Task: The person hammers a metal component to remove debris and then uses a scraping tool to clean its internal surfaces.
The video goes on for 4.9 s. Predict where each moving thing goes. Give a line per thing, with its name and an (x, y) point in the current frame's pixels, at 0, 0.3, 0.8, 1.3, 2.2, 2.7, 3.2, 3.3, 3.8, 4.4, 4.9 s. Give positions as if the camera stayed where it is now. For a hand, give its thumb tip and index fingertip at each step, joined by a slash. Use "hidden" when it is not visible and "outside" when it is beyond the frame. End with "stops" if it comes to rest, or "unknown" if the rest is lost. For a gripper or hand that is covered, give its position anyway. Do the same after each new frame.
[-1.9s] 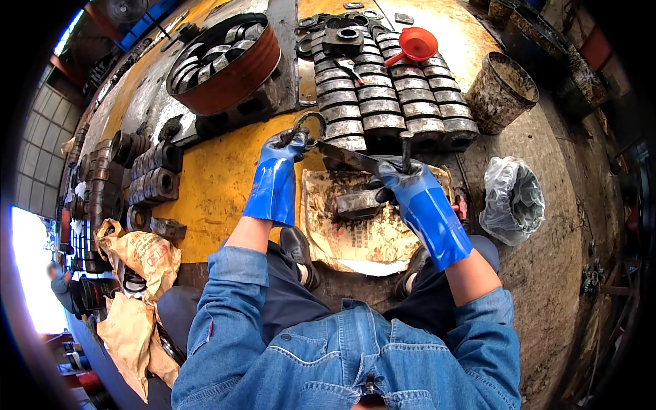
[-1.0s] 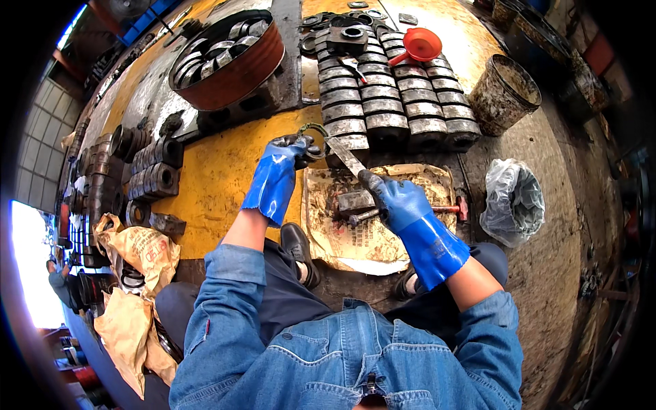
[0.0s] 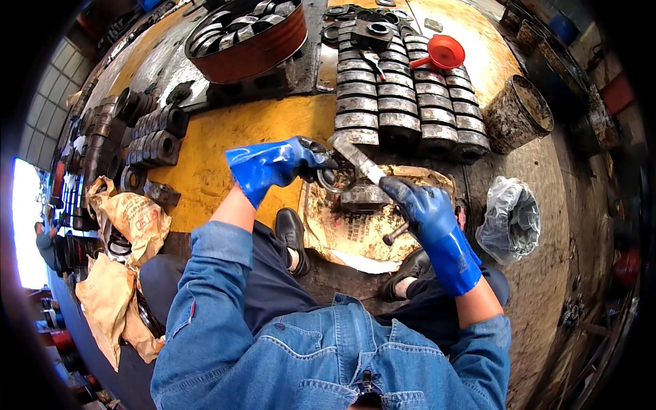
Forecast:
metal ring: (335, 173) (341, 148) (346, 135) (347, 134) (346, 122) (364, 132) (359, 134) (357, 130) (344, 141) (338, 159) (327, 173)
flat metal scraper: (359, 161) (371, 152) (361, 148) (379, 149) (380, 119) (515, 213) (498, 279) (513, 261) (364, 144) (354, 161) (353, 166)
long steel bolt: (398, 232) (422, 204) (415, 203) (421, 185) (435, 159) (510, 233) (495, 302) (504, 291) (406, 213) (400, 230) (408, 218)
left hand: (324, 161)/(331, 162) (334, 148)/(338, 144) (327, 135)/(335, 129) (334, 132)/(340, 127) (340, 122)/(339, 121) (351, 123)/(354, 126) (346, 134)/(349, 129) (345, 132)/(349, 126) (332, 141)/(340, 132) (326, 157)/(337, 150) (321, 167)/(330, 162)
right hand: (409, 201)/(389, 181) (399, 198)/(396, 169) (390, 198)/(391, 167) (402, 179)/(396, 163) (402, 157)/(397, 147) (523, 215)/(514, 211) (505, 292)/(502, 286) (519, 282)/(512, 274) (410, 189)/(403, 165) (399, 205)/(383, 179) (401, 208)/(386, 180)

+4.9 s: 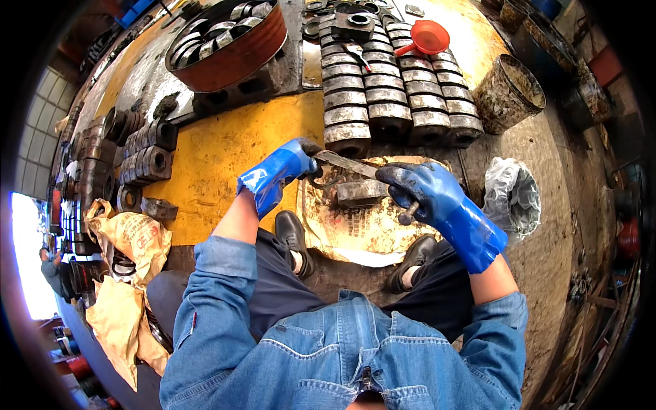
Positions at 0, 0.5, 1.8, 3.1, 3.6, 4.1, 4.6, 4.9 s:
metal ring: (323, 172) (322, 162) (321, 88) (318, 114) (323, 107) (337, 101) (359, 101) (337, 143)
flat metal scraper: (347, 164) (363, 158) (358, 135) (499, 221) (505, 181) (377, 126) (385, 128) (370, 159)
long steel bolt: (409, 212) (420, 166) (433, 166) hidden (525, 208) (449, 151) (455, 153) (437, 164)
left hand: (316, 167)/(324, 161) (320, 157)/(324, 153) (311, 100)/(311, 86) (311, 110)/(309, 103) (314, 103)/(315, 96) (318, 101)/(325, 97) (329, 106)/(338, 109) (337, 121)/(337, 132)
right hand: (400, 203)/(383, 176) (402, 173)/(393, 164) (399, 153)/(390, 157) (493, 236)/(494, 236) (514, 200)/(512, 197) (418, 140)/(407, 138) (422, 143)/(403, 140) (409, 167)/(399, 168)

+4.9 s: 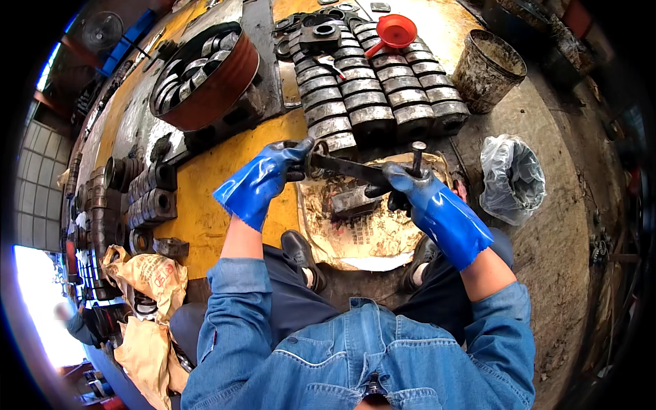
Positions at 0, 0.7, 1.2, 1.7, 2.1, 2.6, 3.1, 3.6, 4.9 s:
metal ring: (317, 159) (315, 167) (311, 164) (304, 151) (302, 145) (302, 130) (289, 116) (307, 127) (302, 124)
flat metal scraper: (348, 168) (335, 164) (341, 160) (349, 148) (354, 148) (360, 148) (342, 152) (348, 141) (361, 139)
long steel bolt: (417, 159) (384, 218) (386, 188) (418, 145) (425, 141) (432, 142) (417, 159) (424, 151) (445, 145)
left hand: (311, 138)/(315, 148) (303, 158)/(310, 156) (303, 157)/(307, 155) (296, 146)/(298, 144) (294, 139)/(294, 135) (291, 130)/(294, 123) (282, 122)/(283, 111) (295, 128)/(296, 120) (289, 127)/(294, 121)
right hand: (388, 168)/(380, 171) (377, 198)/(368, 178) (377, 184)/(368, 172) (386, 155)/(389, 164) (397, 147)/(391, 155) (394, 148)/(383, 144) (385, 154)/(370, 169) (390, 155)/(383, 157) (424, 142)/(422, 153)

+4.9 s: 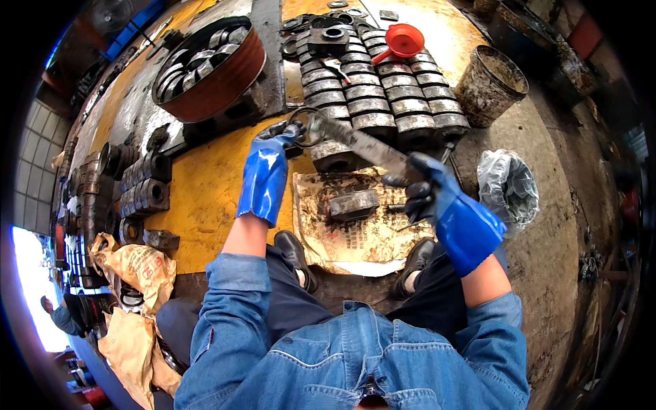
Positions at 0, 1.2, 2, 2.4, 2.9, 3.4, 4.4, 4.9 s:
metal ring: (305, 127) (329, 145) (421, 108) hidden hidden hidden hidden hidden
flat metal scraper: (364, 146) (502, 187) (447, 130) (507, 67) (400, 175) (379, 212) (380, 193) (344, 195)
long steel bolt: (445, 156) (522, 206) (534, 137) (535, 96) (406, 211) (380, 235) (370, 201) (365, 186)
left hand: (292, 129)/(297, 123) (324, 143)/(321, 136) (352, 156)/(356, 139) (331, 142)/(333, 134) (320, 163)/(323, 161) (341, 219)/(347, 220) (348, 211)/(361, 215) (371, 218)/(376, 221)
right hand: (425, 152)/(423, 162) (513, 207)/(513, 198) (482, 143)/(471, 147) (526, 76)/(520, 76) (425, 180)/(420, 183) (396, 232)/(389, 219) (380, 201)/(375, 186) (356, 197)/(356, 197)

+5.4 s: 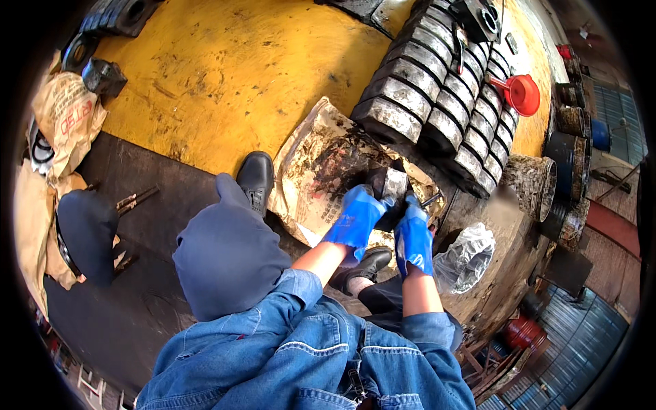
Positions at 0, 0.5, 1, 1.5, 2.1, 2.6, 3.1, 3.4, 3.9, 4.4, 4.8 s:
flat metal scraper: (379, 176) (396, 188) (420, 162) (378, 168) (349, 165) (344, 164) (336, 161) (330, 160) (328, 155) (329, 157) (332, 160)
long steel bolt: (429, 200) (409, 223) (375, 166) (354, 124) (334, 143) (342, 144) (333, 145) (323, 146) (320, 138) (323, 141) (327, 142)
square metal bearing housing: (388, 190) (344, 171) (348, 175) (353, 180) stops
thin bent wire hook: (397, 240) (397, 240) (397, 240) (397, 240) (397, 240) (397, 240) (389, 236) (386, 229) (380, 204) (377, 203) (392, 211)
left hand: (394, 200)/(375, 193) (330, 162)/(325, 157) (387, 182)/(385, 165) (362, 157)/(352, 156) (335, 170)/(323, 163) (328, 165)/(319, 159) (316, 161)/(305, 159) (309, 163)/(303, 162) (306, 157)/(299, 158) (309, 158)/(304, 160) (316, 161)/(314, 162)
right hand: (407, 198)/(401, 203) (393, 206)/(389, 199) (397, 208)/(397, 196) (414, 228)/(426, 225) (395, 248)/(401, 246) (414, 225)/(423, 224) (395, 224)/(384, 225) (387, 221)/(378, 224) (375, 209)/(374, 205) (372, 211)/(370, 211) (386, 214)/(382, 215)

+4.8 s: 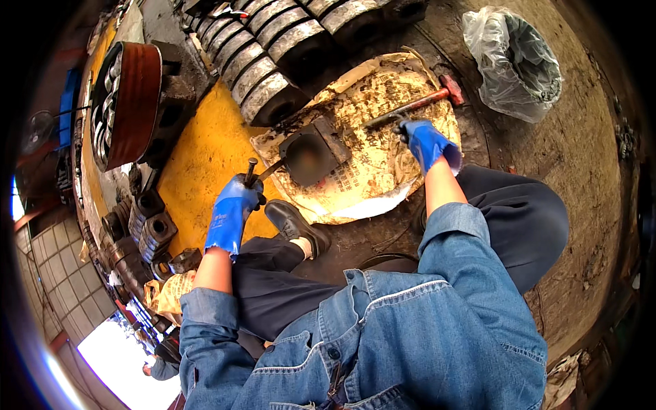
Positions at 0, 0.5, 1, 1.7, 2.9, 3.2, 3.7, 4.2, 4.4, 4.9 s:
flat metal scraper: (271, 170) (281, 159) (272, 168) (273, 168) (273, 167) (271, 168) (280, 152) (340, 86) (385, 96) (372, 145)
long steel bolt: (250, 171) (259, 158) (253, 171) (254, 170) (254, 167) (250, 170) (258, 150) (392, 94) (431, 78) (400, 137)
thin bent wire hook: (390, 119) (373, 118) (361, 117) (343, 129) (344, 126) (417, 128) hidden hidden hidden (434, 122)
left hand: (261, 185)/(262, 186) (258, 185)/(260, 183) (260, 187)/(260, 190) (261, 185)/(261, 187) (259, 183)/(260, 179) (259, 182)/(260, 181) (274, 167)/(271, 171) (317, 145)/(312, 139) (288, 164)/(281, 175) (294, 176)/(299, 181)
right hand: (400, 123)/(397, 128) (386, 123)/(386, 129) (378, 122)/(373, 123) (367, 134)/(364, 137) (376, 134)/(369, 131) (413, 118)/(413, 124) (354, 125)/(358, 117) (368, 92)/(358, 95) (399, 97)/(397, 103) (392, 157)/(389, 161)

